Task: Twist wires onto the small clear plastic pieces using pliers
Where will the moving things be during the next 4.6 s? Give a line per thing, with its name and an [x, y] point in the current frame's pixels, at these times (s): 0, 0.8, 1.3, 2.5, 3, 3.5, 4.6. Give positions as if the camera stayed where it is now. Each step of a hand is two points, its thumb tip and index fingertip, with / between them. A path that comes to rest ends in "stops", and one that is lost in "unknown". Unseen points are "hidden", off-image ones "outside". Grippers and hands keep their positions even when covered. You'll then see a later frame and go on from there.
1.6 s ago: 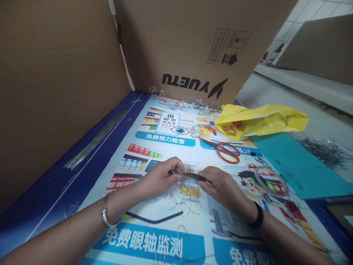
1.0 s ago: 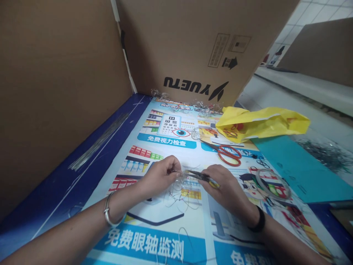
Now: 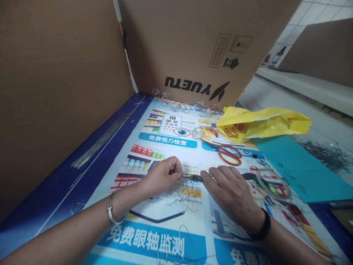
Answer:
yellow-handled needle-nose pliers: [196, 178] [196, 178] [188, 169] [191, 168] [190, 168] [190, 169] [193, 169]
clear plastic piece with wires: [181, 184] [180, 185] [172, 176] [175, 175] stops
left hand: [178, 175]/[181, 175] [178, 177]/[181, 176] [172, 167]/[173, 166] [177, 167]/[175, 165] stops
right hand: [207, 180]/[202, 174] [201, 180]/[201, 177] [200, 168]/[193, 163] [202, 168]/[197, 164] [201, 168]/[196, 165] [201, 169]/[196, 166] [198, 168]/[200, 171]

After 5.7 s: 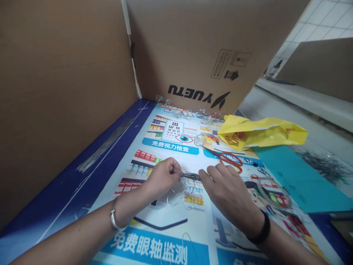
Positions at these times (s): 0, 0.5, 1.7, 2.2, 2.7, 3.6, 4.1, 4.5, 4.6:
right hand: [206, 178]/[201, 174] [208, 178]/[203, 174] [203, 177]/[205, 180] [205, 177]/[206, 180] [205, 175]/[206, 179] [208, 177]/[211, 182] [207, 177]/[208, 180] stops

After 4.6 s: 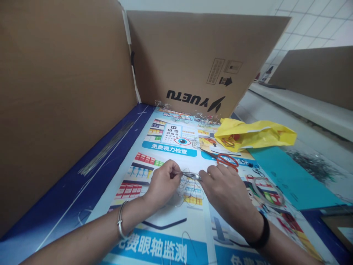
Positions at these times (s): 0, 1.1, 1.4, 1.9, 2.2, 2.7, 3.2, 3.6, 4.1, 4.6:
yellow-handled needle-nose pliers: [195, 176] [195, 175] [196, 175] [199, 176] [199, 176] [203, 170] [201, 173] [202, 172] [201, 173] [200, 174]
left hand: [180, 174]/[179, 175] [179, 173]/[178, 172] [179, 175]/[179, 172] [182, 175]/[180, 172] [181, 174]/[180, 173] [178, 170]/[177, 168] [181, 175]/[187, 171] [185, 178]/[186, 175] [188, 179]/[190, 180] [185, 179]/[185, 183]
right hand: [204, 179]/[204, 180] [203, 177]/[201, 177] [199, 178]/[198, 176] [197, 178]/[196, 180] [198, 178]/[197, 180] [204, 172]/[203, 169] [203, 174]/[202, 173] stops

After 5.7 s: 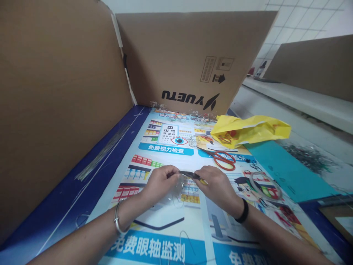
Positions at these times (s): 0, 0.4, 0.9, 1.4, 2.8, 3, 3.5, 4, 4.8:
right hand: [195, 178]/[195, 178] [195, 180]/[195, 183] [194, 180]/[194, 183] [194, 180]/[195, 183] [193, 182]/[193, 185] [193, 182]/[194, 185] [193, 182]/[193, 185] [194, 181]/[194, 185] [196, 182]/[196, 183]

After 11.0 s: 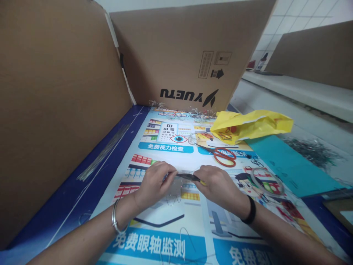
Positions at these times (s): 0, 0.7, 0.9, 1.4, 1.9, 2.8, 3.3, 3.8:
clear plastic piece with wires: [174, 185] [174, 184] [173, 184] [174, 178] [174, 179] [175, 186] stops
left hand: [174, 172]/[177, 174] [174, 170]/[178, 173] [175, 170]/[179, 173] [171, 165]/[174, 167] [172, 165]/[174, 168] [173, 171]/[178, 172] [172, 170]/[175, 172] [172, 168]/[173, 172]
right hand: [195, 179]/[197, 182] [201, 173]/[201, 177] [200, 172]/[201, 175] [199, 171]/[198, 173] [198, 172]/[198, 174] [195, 179]/[196, 181] stops

